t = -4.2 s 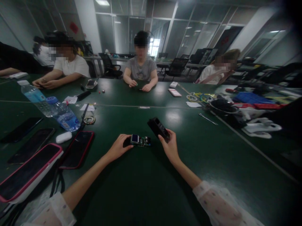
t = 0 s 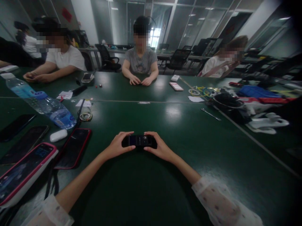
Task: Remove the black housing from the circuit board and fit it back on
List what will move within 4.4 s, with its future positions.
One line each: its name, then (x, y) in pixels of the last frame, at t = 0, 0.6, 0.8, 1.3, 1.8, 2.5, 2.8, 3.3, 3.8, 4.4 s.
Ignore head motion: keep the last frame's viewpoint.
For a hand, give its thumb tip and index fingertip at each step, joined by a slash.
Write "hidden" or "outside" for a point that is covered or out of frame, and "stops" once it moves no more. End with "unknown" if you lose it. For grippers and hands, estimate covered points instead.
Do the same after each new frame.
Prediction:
black plastic housing: (140, 141) (140, 143) (140, 143) (140, 141) (140, 139) (161, 127) (164, 131) (154, 130) (165, 129) (164, 129)
right hand: (146, 148)/(146, 133) (147, 149)/(145, 136) (147, 148)/(145, 136) (146, 146)/(145, 135) (146, 145)/(145, 133) (161, 135)/(166, 127) (164, 137)/(171, 131) (157, 138)/(161, 130) (163, 133)/(174, 127) (163, 134)/(170, 127)

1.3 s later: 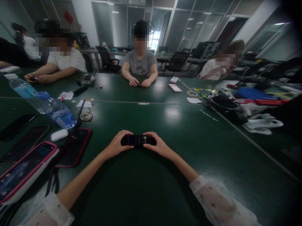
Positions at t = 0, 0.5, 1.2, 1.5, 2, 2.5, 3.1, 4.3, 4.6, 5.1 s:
black plastic housing: (139, 140) (139, 138) (159, 127) (163, 131) (153, 130) (164, 129) (163, 129) (139, 137) (139, 137) (139, 140)
left hand: (133, 146)/(134, 135) (132, 144)/(133, 132) (130, 143)/(131, 131) (130, 143)/(131, 132) (131, 143)/(131, 132) (131, 143)/(131, 132) (131, 143)/(132, 132) (133, 147)/(130, 127) (132, 143)/(132, 130) (133, 146)/(134, 133)
right hand: (145, 145)/(144, 135) (145, 145)/(144, 132) (160, 134)/(165, 127) (163, 137)/(169, 131) (156, 138)/(159, 130) (162, 133)/(172, 127) (162, 134)/(168, 127) (146, 143)/(144, 131) (145, 144)/(144, 132) (145, 145)/(145, 135)

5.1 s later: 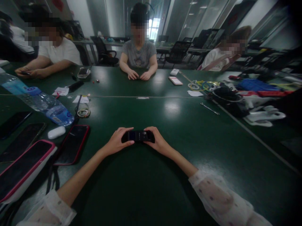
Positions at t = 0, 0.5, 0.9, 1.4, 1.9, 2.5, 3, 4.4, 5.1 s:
black plastic housing: (139, 136) (139, 137) (139, 137) (139, 137) (139, 133) (141, 132) (145, 127) (159, 123) (151, 125)
right hand: (146, 141)/(145, 131) (145, 143)/(144, 130) (145, 144)/(144, 131) (145, 143)/(144, 131) (146, 137)/(145, 127) (145, 139)/(146, 127) (149, 135)/(152, 125) (159, 128)/(167, 121) (153, 131)/(157, 122)

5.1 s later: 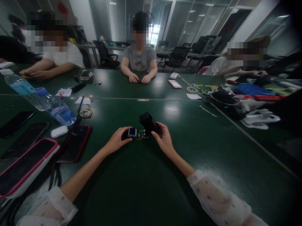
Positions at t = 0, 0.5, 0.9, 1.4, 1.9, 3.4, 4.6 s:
black plastic housing: (151, 125) (142, 130) (139, 133) stops
right hand: (153, 132)/(157, 123) (147, 137)/(148, 125) (144, 141)/(144, 126) (145, 139)/(145, 126) (146, 141)/(145, 130) (146, 139)/(145, 131) (146, 137)/(144, 128)

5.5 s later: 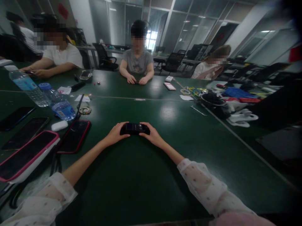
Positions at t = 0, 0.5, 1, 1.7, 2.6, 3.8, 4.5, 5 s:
black plastic housing: (136, 129) (139, 126) (152, 119) (153, 121) (144, 121) (135, 130) (134, 131) (134, 132)
right hand: (141, 134)/(140, 124) (142, 131)/(144, 121) (152, 124)/(158, 119) (153, 125)/(161, 118) (146, 127)/(149, 119) (140, 136)/(139, 125) stops

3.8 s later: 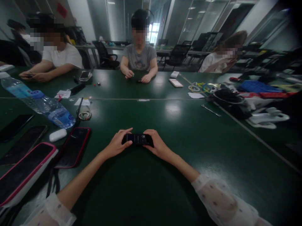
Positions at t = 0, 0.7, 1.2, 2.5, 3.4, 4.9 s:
black plastic housing: (139, 139) (138, 141) (138, 142) (139, 137) (138, 137) (157, 127)
right hand: (145, 145)/(144, 134) (146, 146)/(143, 134) (145, 145)/(143, 135) (144, 145)/(144, 132) (145, 144)/(144, 130) (156, 131)/(166, 123)

